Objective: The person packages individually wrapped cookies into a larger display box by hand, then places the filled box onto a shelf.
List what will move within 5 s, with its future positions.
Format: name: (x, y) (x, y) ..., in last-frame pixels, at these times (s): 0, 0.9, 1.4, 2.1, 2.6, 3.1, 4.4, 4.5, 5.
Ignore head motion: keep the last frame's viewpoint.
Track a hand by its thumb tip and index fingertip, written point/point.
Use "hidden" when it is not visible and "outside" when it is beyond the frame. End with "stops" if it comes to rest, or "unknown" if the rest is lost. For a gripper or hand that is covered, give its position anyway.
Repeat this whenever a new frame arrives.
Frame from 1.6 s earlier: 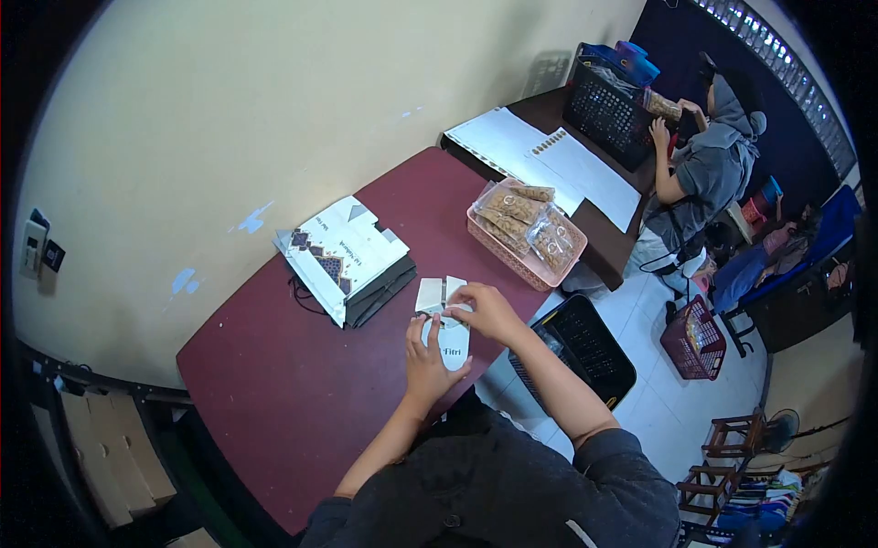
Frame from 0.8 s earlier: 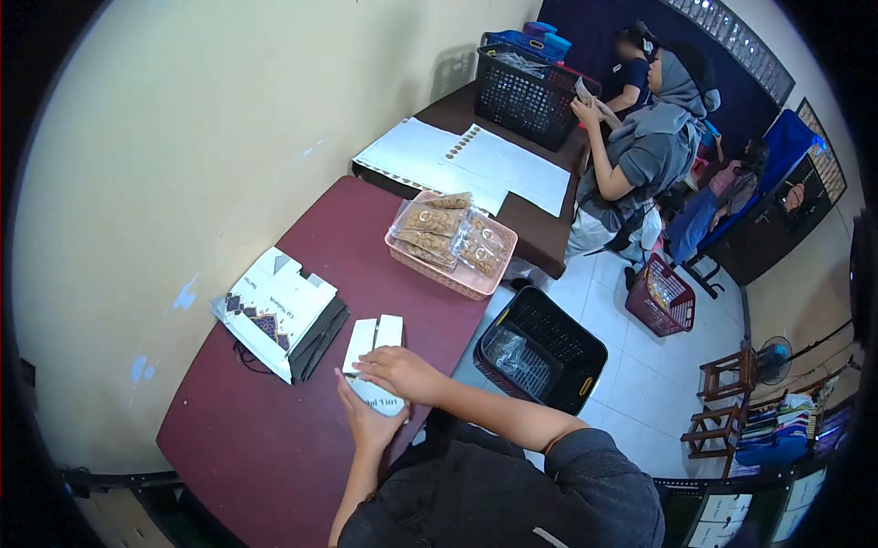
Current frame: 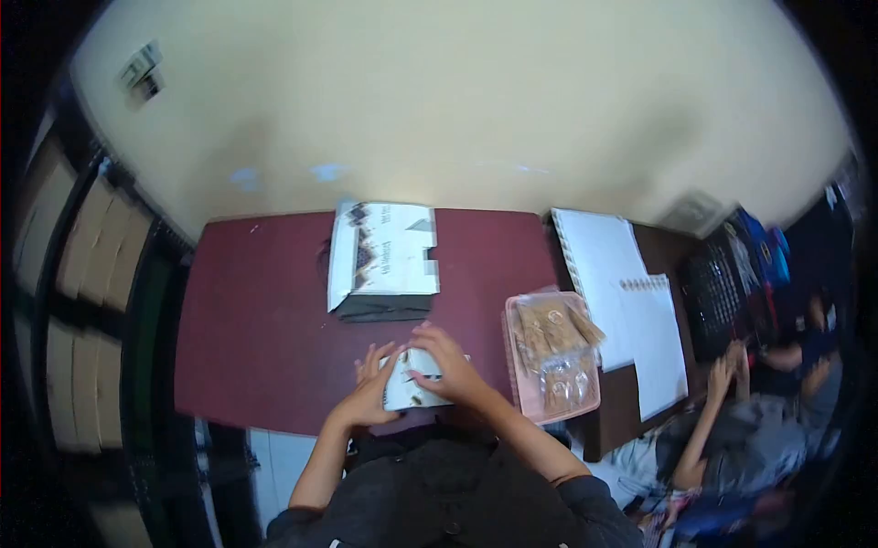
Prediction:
white Idul Fitri gift box: (416, 378) (397, 380) (398, 382) (403, 383) (399, 382) (374, 362) (446, 363) (446, 364) (445, 346)
left hand: (399, 414)/(400, 347) (385, 396)/(393, 347) (386, 393)/(394, 346) (391, 401)/(405, 349) (392, 396)/(401, 346) (344, 359)/(337, 337) (430, 346)/(424, 333) (428, 347)/(422, 331) (501, 322)/(504, 292)
right hand: (409, 376)/(409, 349) (401, 381)/(395, 373) (406, 380)/(398, 373) (414, 385)/(395, 375) (413, 372)/(395, 359) (406, 365)/(397, 343) (460, 385)/(481, 354) (466, 384)/(479, 358) (618, 322)/(616, 319)

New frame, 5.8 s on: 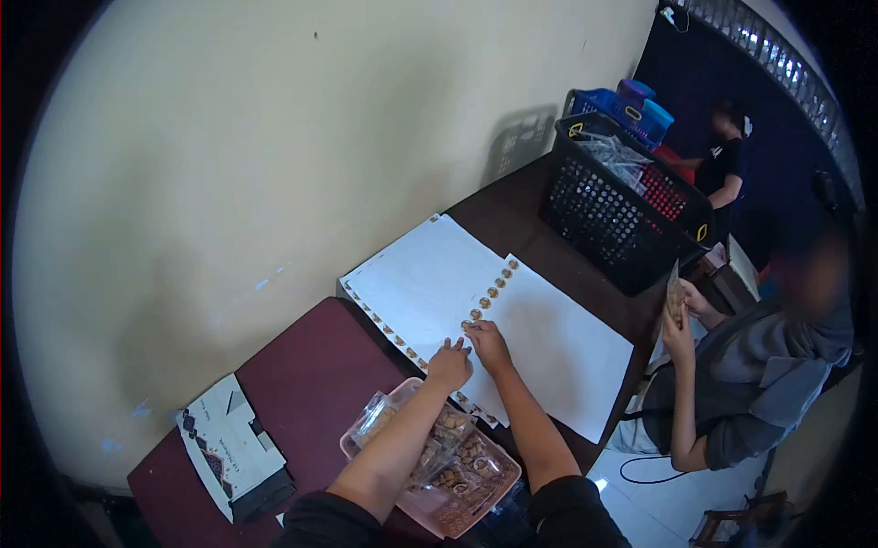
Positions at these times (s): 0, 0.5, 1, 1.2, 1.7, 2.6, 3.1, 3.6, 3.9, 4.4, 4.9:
white Idul Fitri gift box: (281, 521) (281, 521) (281, 521) (281, 521) (281, 521) (281, 521) (281, 521) (281, 521) (281, 521) outside outside
round brown sticker: (466, 326) (465, 317) (483, 313) (517, 358) (523, 501) hidden hidden outside outside stops
left hand: (463, 363)/(467, 346) (456, 363)/(468, 349) (459, 359)/(470, 344) (465, 354)/(465, 344) (495, 452)/(495, 444) outside outside outside outside outside/(305, 541) outside/(306, 541)
right hand: (470, 333)/(471, 331) (468, 334)/(467, 328) (490, 319)/(490, 316) (510, 353)/(512, 351) (504, 475)/(510, 472) outside outside outside (328, 539)/(328, 535) (333, 540)/(335, 534) (325, 539)/(324, 532)

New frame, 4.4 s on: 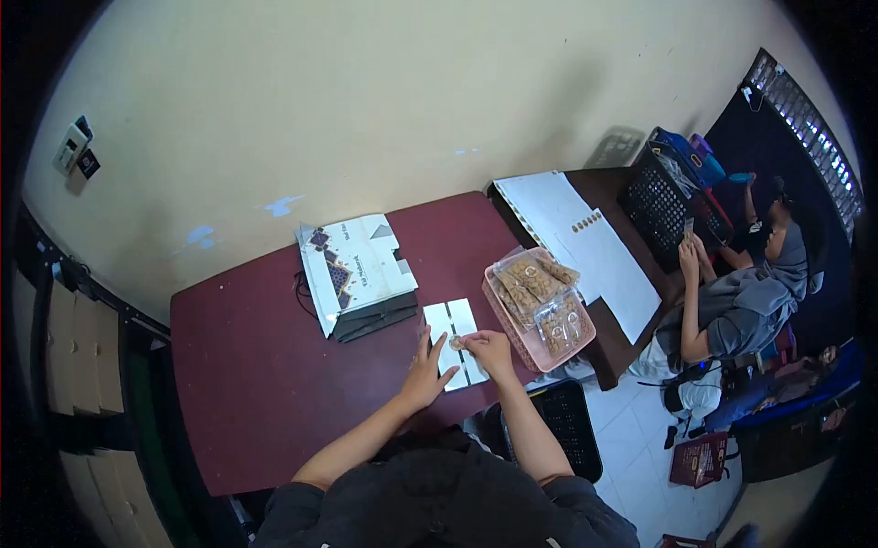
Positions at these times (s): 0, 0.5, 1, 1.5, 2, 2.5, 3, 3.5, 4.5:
white Idul Fitri gift box: (454, 344) (455, 345) (456, 343) (455, 344) (452, 343) (453, 343) (451, 347) (567, 334) (634, 535)
round brown sticker: (457, 342) (459, 340) (457, 343) (456, 344) (458, 343) (455, 345) (452, 347) (572, 334) (644, 534)
left hand: (456, 370)/(443, 335) (456, 370)/(444, 335) (456, 369)/(445, 336) (455, 371)/(457, 349) (455, 371)/(457, 352) (457, 370)/(442, 340) (419, 369)/(409, 351) (545, 355)/(534, 333) (631, 516)/(633, 508)
right hand: (464, 342)/(464, 339) (462, 335)/(460, 332) (463, 339)/(467, 328) (460, 340)/(468, 331) (463, 336)/(472, 322) (455, 338)/(472, 321) (485, 358)/(479, 351) (599, 369)/(590, 350) outside

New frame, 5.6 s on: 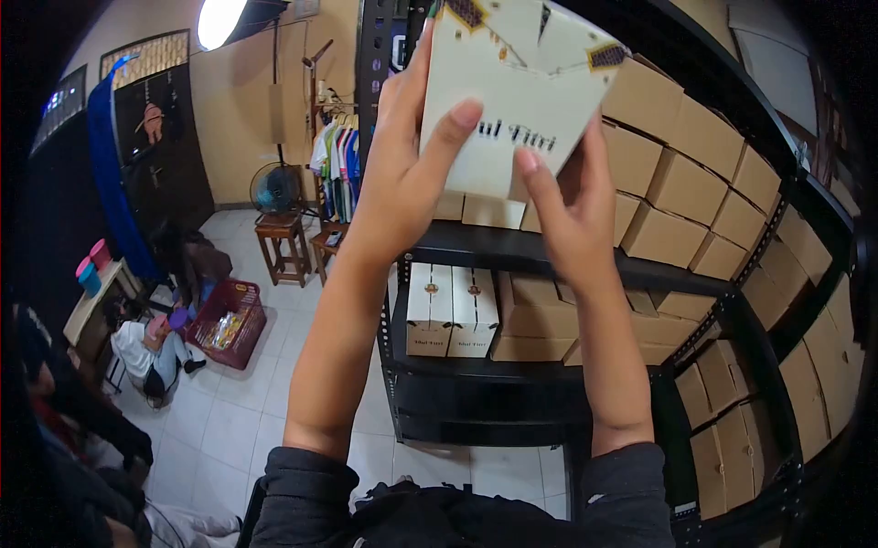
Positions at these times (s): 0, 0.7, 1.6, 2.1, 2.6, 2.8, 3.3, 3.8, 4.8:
white Idul Fitri gift box: (519, 99) (482, 75) (480, 88) (477, 94) (474, 90) (474, 90) (474, 90) (474, 90) hidden
left hand: (472, 114)/(429, 49) (465, 71)/(441, 45) (461, 84)/(441, 58) (453, 89)/(438, 66) (480, 167)/(466, 112) (446, 274)/(451, 234) (404, 368)/(367, 338) outside unknown
right hand: (520, 155)/(575, 84) (490, 93)/(515, 58) (490, 100)/(520, 68) (488, 100)/(512, 65) (491, 155)/(528, 112) (492, 230)/(513, 186) (474, 339)/(477, 302) (426, 547)/(398, 542) unknown

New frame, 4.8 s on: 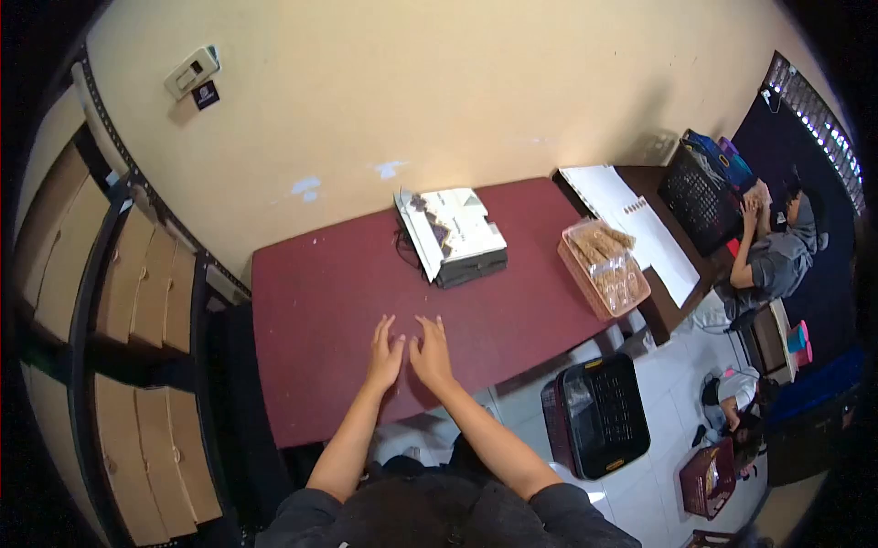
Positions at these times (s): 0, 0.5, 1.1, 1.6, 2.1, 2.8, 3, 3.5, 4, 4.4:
white Eid Mubarak folding box: (449, 227) (453, 222) (454, 227) (483, 203) (520, 259) (532, 273) (528, 275) (525, 284) (533, 279) (528, 291)
left hand: (402, 338)/(392, 316) (437, 270)/(429, 262) (456, 279)/(423, 267) (501, 244)/(483, 212) (500, 282)/(488, 273) (536, 315)/(496, 272) (513, 303)/(484, 285) (507, 296)/(487, 277) (496, 295)/(486, 281) (493, 304)/(483, 293)
right hand: (413, 340)/(419, 319) (512, 270)/(513, 267) (501, 236)/(501, 237) (507, 209)/(505, 210) (571, 212)/(551, 212) (541, 253)/(540, 228) (554, 257)/(552, 243) (562, 266)/(553, 258) (556, 273)/(554, 249) (521, 311)/(509, 282)

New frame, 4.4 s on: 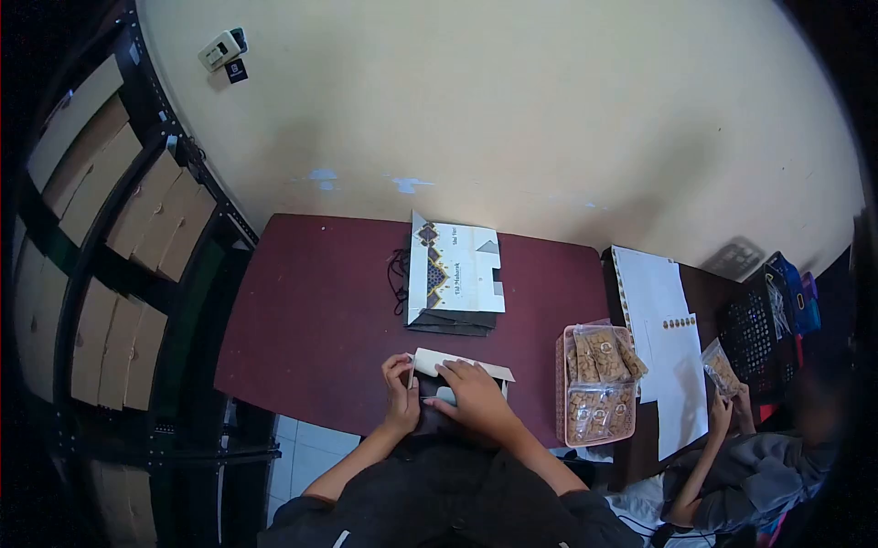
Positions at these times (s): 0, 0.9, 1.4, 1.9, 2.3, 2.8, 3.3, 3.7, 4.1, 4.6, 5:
white Eid Mubarak folding box: (457, 385) (471, 393) (482, 391) (491, 364) (479, 369) (470, 363) (470, 362) (471, 362) (457, 364) (460, 362) (463, 369)
left hand: (412, 379)/(408, 363) (451, 417)/(460, 382) (455, 417)/(458, 356) (460, 392)/(464, 360) (457, 398)/(453, 370) (456, 396)/(452, 370) (482, 397)/(486, 353) (479, 393)/(485, 373) (471, 402)/(477, 393) (461, 394)/(457, 360) (453, 403)/(457, 357)
right hand: (429, 403)/(441, 367) (462, 409)/(465, 399) (467, 414)/(466, 401) (453, 396)/(471, 369) (442, 398)/(462, 387) (494, 382)/(489, 364) (507, 385)/(513, 361) (527, 373)/(527, 360) (495, 364)/(484, 363) (484, 386)/(488, 367) (462, 401)/(468, 370)

